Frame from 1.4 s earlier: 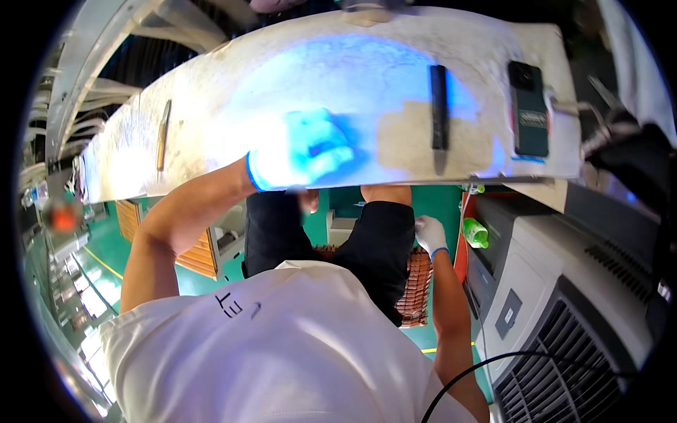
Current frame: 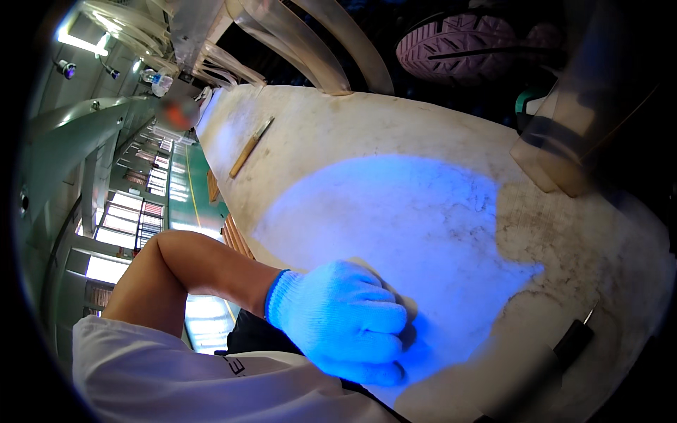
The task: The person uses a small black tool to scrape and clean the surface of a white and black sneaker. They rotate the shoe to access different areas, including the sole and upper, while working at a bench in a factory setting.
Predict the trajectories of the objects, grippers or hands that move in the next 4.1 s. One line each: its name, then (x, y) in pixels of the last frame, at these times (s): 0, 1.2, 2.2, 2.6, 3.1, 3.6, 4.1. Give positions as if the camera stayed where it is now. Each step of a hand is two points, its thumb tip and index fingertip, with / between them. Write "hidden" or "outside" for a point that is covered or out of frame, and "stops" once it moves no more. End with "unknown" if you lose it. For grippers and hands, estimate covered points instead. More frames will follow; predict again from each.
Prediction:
white and black sneaker with green last: (526, 106) (526, 106) (526, 106) (526, 106) (526, 106) (526, 106) (608, 137)
sneaker with pink tread: (471, 50) (471, 50) (492, 52) (650, 108) hidden hidden hidden
left hand: (396, 372)/(392, 351) outside/(503, 405) (470, 93)/(450, 22) (446, 70)/(447, 44) unknown

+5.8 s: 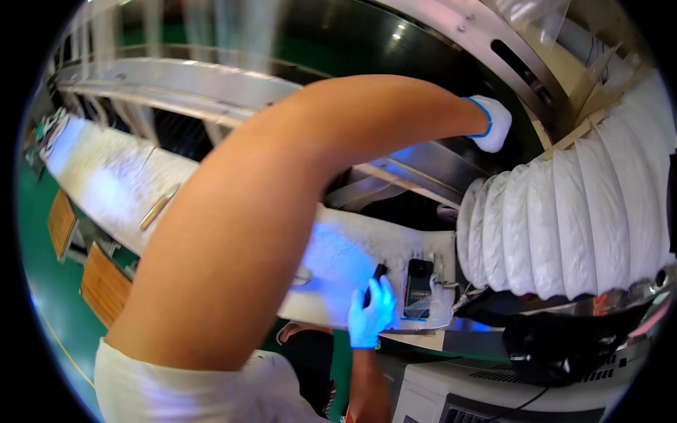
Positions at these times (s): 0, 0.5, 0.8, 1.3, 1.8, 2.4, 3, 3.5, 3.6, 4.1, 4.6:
white and black sneaker with green last: (300, 275) (300, 275) (300, 275) (300, 275) (300, 275) (259, 289) (254, 295) (294, 292) (293, 291) (303, 305) (298, 316)
black sole with pink tread: hidden hidden hidden (456, 143) (347, 314) (322, 292) (305, 295) (315, 354) (307, 358) (305, 371) (299, 377)
left hand: (488, 142)/(484, 138) (524, 216)/(520, 210) (525, 208)/(526, 205) (435, 177)/(443, 165) (286, 334)/(315, 319) (258, 346)/(270, 347) (246, 344)/(259, 347) (296, 339)/(296, 297) (296, 334)/(285, 301) (288, 371)/(289, 363) (299, 387)/(277, 377)
right hand: (359, 291)/(372, 281) (356, 294)/(364, 287) (361, 295)/(365, 290) (361, 286)/(374, 277) (350, 322)/(360, 299) (330, 292)/(331, 277) (292, 354)/(318, 321) (321, 360)/(340, 337) (322, 356)/(338, 328) (322, 370)/(332, 355) (298, 379)/(312, 375)

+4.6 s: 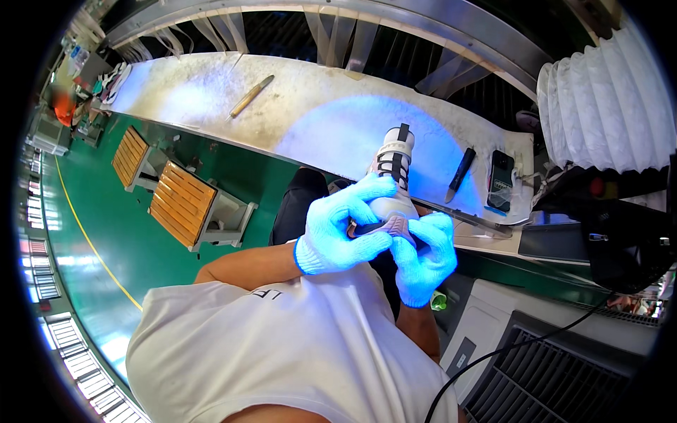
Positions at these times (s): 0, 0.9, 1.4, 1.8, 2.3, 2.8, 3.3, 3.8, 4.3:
white and black sneaker with green last: (391, 178) (392, 173) (385, 170) (386, 174) (383, 171) (373, 165) (358, 170) (358, 167) (359, 156)
black sole with pink tread: (391, 227) (394, 226) (386, 236) (384, 227) (376, 217) (365, 211) (360, 214) (362, 208) (352, 196)
left hand: (390, 239)/(368, 226) (394, 230)/(369, 219) (375, 223)/(384, 203) (372, 233)/(383, 196) (365, 224)/(374, 191) (363, 217)/(361, 180) (351, 202)/(346, 169) stops
right hand: (389, 235)/(405, 225) (391, 228)/(412, 219) (364, 230)/(404, 202) (354, 225)/(413, 189) (350, 215)/(395, 181) (331, 203)/(375, 176) (334, 223)/(378, 190) (337, 210)/(379, 184) (327, 198)/(361, 165)

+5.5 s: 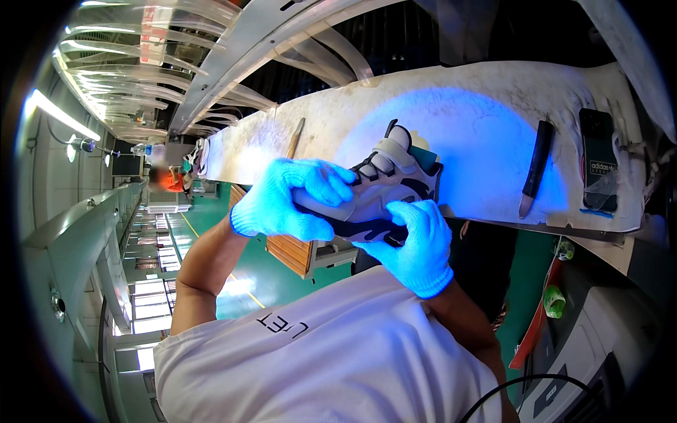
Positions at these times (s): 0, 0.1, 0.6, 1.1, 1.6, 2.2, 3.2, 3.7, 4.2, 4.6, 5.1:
white and black sneaker with green last: (376, 185) (375, 182) (375, 181) (379, 196) (378, 195) (384, 182) (451, 191) (408, 243) (337, 227) (365, 232) (396, 240)
black sole with pink tread: (362, 228) (360, 224) (330, 219) (360, 224) (356, 228) (358, 221) (461, 200) (405, 274) (328, 260) (348, 236) (384, 326)
left hand: (329, 239)/(329, 208) (325, 235)/(334, 201) (363, 216)/(352, 177) (336, 242)/(353, 184) (331, 243)/(350, 193) (378, 231)/(362, 176) (415, 255)/(415, 226) (416, 287)/(409, 255) (332, 300)/(321, 271) (362, 322)/(354, 299) (378, 330)/(380, 313)
right hand: (361, 240)/(390, 208) (358, 236)/(389, 197) (346, 232)/(365, 195) (372, 240)/(402, 208) (370, 237)/(405, 200) (359, 226)/(387, 187) (440, 240)/(463, 205) (363, 293)/(398, 230) (307, 296)/(328, 240) (322, 309)/(339, 254) (370, 326)/(389, 279)

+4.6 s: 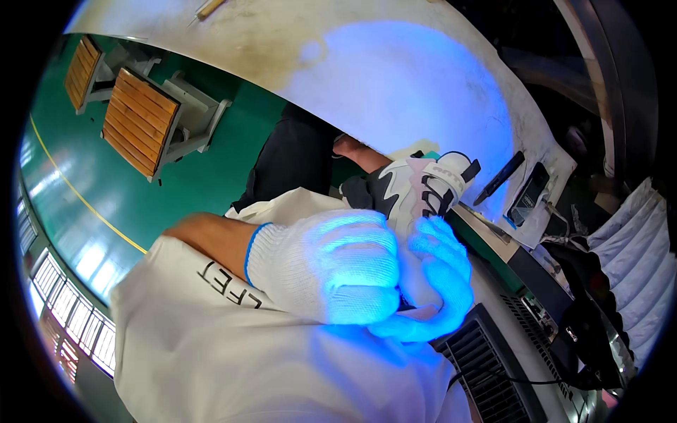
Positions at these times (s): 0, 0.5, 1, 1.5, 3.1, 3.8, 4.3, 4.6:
white and black sneaker with green last: (407, 206) (430, 218) (426, 224) (426, 222) (434, 185) (431, 128) (425, 143) (428, 146)
black sole with pink tread: (360, 195) (418, 311) (404, 296) (399, 293) (455, 289) (439, 202) (413, 178) (419, 185)
left hand: (389, 311)/(399, 295) (397, 312)/(407, 297) (393, 300)/(407, 266) (391, 298)/(402, 267) (426, 272)/(437, 260) (427, 204)/(446, 178) (378, 174)/(396, 147) (397, 179)/(415, 166)
right hand: (362, 318)/(425, 257) (391, 310)/(437, 269) (392, 308)/(434, 279) (397, 307)/(431, 292) (416, 293)/(461, 260) (418, 207)/(450, 173) (420, 195)/(451, 163) (415, 198)/(452, 162)

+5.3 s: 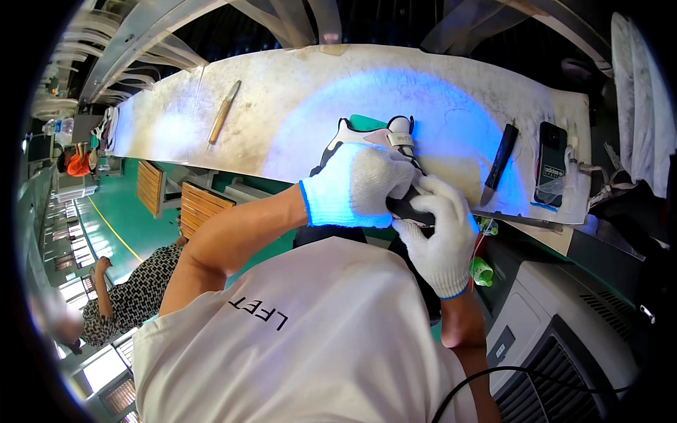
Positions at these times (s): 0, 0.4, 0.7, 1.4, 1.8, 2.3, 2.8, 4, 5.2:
white and black sneaker with green last: (379, 159) (388, 153) (378, 146) (387, 163) (441, 168) (462, 192) (442, 129) (356, 244) (355, 236)
black sole with pink tread: (407, 211) (410, 206) (408, 200) (391, 186) (471, 164) (493, 194) (458, 174) (350, 281) (346, 266)
left hand: (386, 217)/(388, 194) (387, 202)/(398, 177) (390, 209)/(406, 180) (343, 168)/(379, 120) (402, 215)/(417, 133) (421, 222)/(439, 141) (435, 186)/(404, 84) (345, 277)/(332, 263) (348, 279)/(335, 238)
right hand: (402, 219)/(420, 200) (403, 220)/(434, 164) (399, 200)/(413, 164) (457, 142)/(438, 138) (511, 170)/(481, 111) (518, 260)/(526, 112) (511, 110)/(506, 104) (357, 297)/(361, 264) (338, 278)/(370, 251)

